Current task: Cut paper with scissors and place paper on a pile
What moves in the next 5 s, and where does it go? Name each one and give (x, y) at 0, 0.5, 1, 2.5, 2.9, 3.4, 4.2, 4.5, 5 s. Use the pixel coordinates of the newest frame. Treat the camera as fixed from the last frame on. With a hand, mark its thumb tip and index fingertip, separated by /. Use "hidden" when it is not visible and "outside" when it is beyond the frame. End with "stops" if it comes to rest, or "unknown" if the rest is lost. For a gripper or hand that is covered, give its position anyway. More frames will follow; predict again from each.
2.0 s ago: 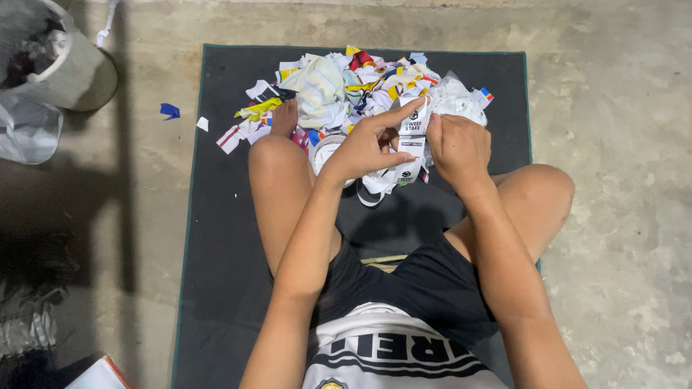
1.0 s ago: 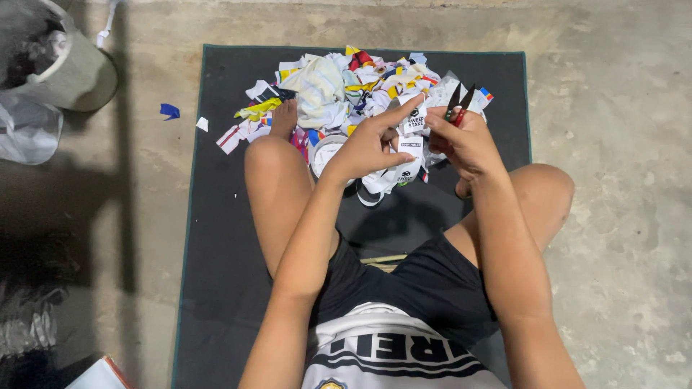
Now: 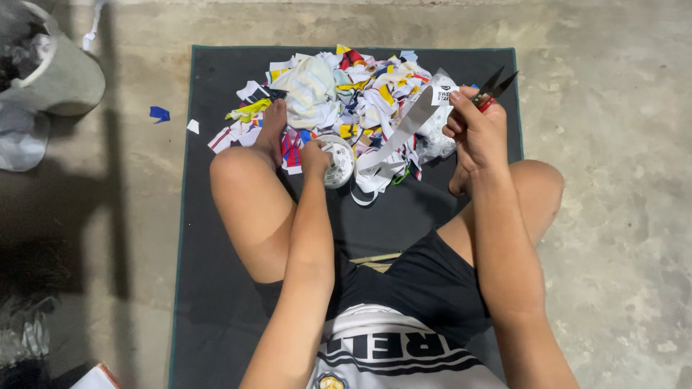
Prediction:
red-handled thread snips: (491, 92) (489, 93) (465, 104) (444, 121) (444, 96) (432, 115) (430, 130) (431, 130) (425, 137)
long white printed label ribbon: (411, 122) (408, 122) (419, 118) (381, 130) (390, 130) (388, 136) (388, 138) (392, 137) (398, 140)
left hand: (328, 154)/(326, 146) (337, 136)/(310, 129) (415, 152)/(408, 78) (387, 143)/(384, 95) (398, 145)/(393, 95) (400, 153)/(393, 101) (400, 159)/(391, 101) (401, 155)/(395, 103) (403, 162)/(404, 111)
right hand: (451, 91)/(456, 91) (450, 94)/(455, 94) (427, 109)/(430, 109) (437, 118)/(429, 114) (443, 107)/(431, 106) (433, 120)/(425, 121) (424, 117)/(441, 132) (424, 117)/(441, 134) (415, 123)/(433, 138)

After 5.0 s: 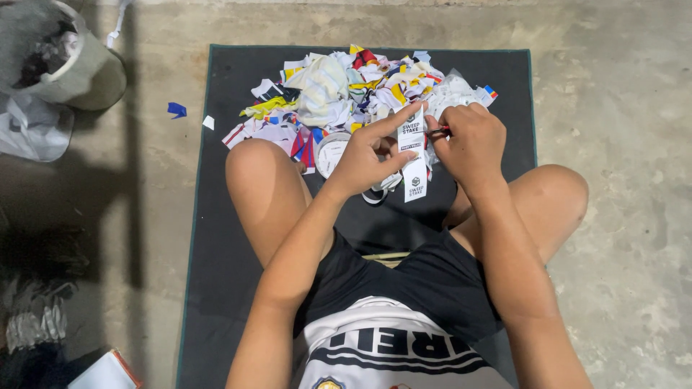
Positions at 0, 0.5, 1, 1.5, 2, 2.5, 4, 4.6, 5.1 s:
red-handled thread snips: (438, 132) (433, 133) (432, 133) (432, 135) (432, 135) (432, 135) (428, 135) (427, 133) (461, 110)
right hand: (428, 117)/(446, 133) (427, 122)/(441, 134) (426, 122)/(438, 135) (426, 122)/(441, 137) (426, 121)/(442, 136) (425, 121)/(441, 134) (422, 124)/(436, 136) (425, 123)/(440, 132) (423, 117)/(427, 124)

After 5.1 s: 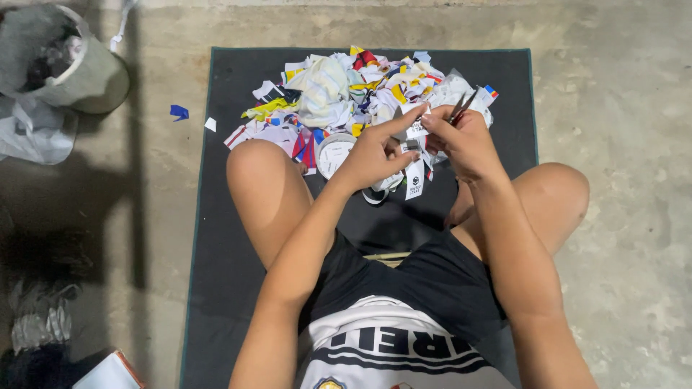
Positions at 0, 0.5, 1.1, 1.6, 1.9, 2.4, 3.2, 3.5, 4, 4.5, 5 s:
red-handled thread snips: (460, 109) (515, 87) (525, 91) (523, 95) (513, 91) (470, 100) (439, 127) (436, 134) (435, 140) (439, 123) (430, 128)
long white printed label ribbon: (415, 122) (433, 127) (446, 127) (439, 129) (435, 126) (419, 119) (393, 110) (387, 108) (383, 111) (397, 123) (400, 124)
white printed label piece: (414, 173) (394, 135) (343, 157) hidden hidden hidden hidden hidden hidden hidden hidden
left hand: (416, 155)/(423, 104) (389, 124)/(378, 95) (340, 161)/(342, 157) (343, 145)/(331, 137) (413, 102)/(419, 76) (418, 122)/(422, 80) (395, 109)/(388, 73) (393, 110)/(382, 64) (397, 124)/(391, 71) (410, 149)/(412, 83) (411, 154)/(417, 85)
right hand: (422, 117)/(426, 124) (470, 85)/(474, 93) (479, 88)/(482, 96) (474, 90)/(478, 99) (469, 91)/(471, 99) (432, 105)/(435, 113) (407, 141)/(409, 143) (404, 148)/(405, 148) (404, 155)/(401, 153) (434, 122)/(441, 130) (422, 123)/(436, 128)

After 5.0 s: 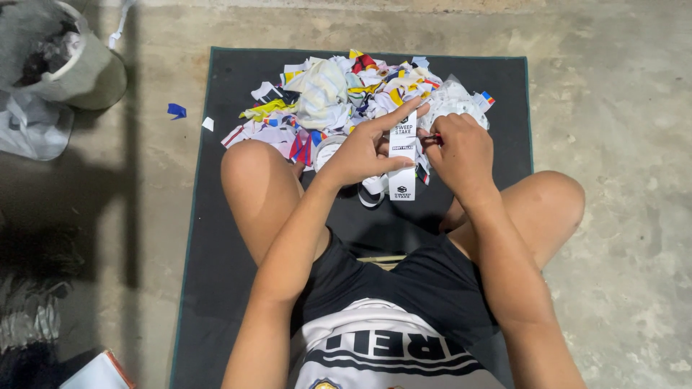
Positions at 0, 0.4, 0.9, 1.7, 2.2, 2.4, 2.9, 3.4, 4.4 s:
red-handled thread snips: (431, 138) (427, 139) (425, 140) (424, 142) (424, 142) (423, 142) (422, 143) (421, 143) (448, 127)
right hand: (423, 134)/(437, 139) (420, 133)/(433, 140) (418, 136)/(431, 142) (418, 134)/(432, 142) (418, 134)/(433, 141) (418, 135)/(432, 141) (417, 135)/(432, 143) (419, 138)/(430, 143) (443, 126)/(451, 133)

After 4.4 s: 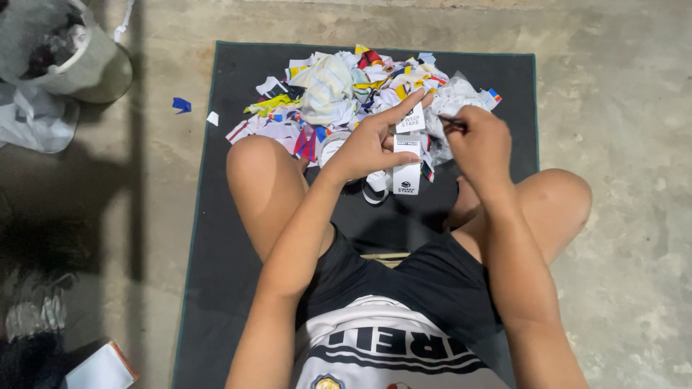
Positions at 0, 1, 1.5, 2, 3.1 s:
red-handled thread snips: (454, 123) (541, 81) (609, 111) (586, 120) (515, 102)
long white printed label ribbon: (410, 119) (438, 116) (480, 140) (472, 140) (447, 136)
white printed label piece: (407, 166) (376, 118) (341, 159) (344, 158) (348, 155)
left hand: (419, 157)/(422, 88) (384, 117)/(373, 95) (339, 156)/(340, 150) (331, 155)/(340, 140) (463, 154)/(454, 121)
right hand: (449, 122)/(457, 129) (493, 85)/(502, 99) (554, 101)/(558, 114) (531, 115)/(538, 130) (470, 106)/(467, 116)

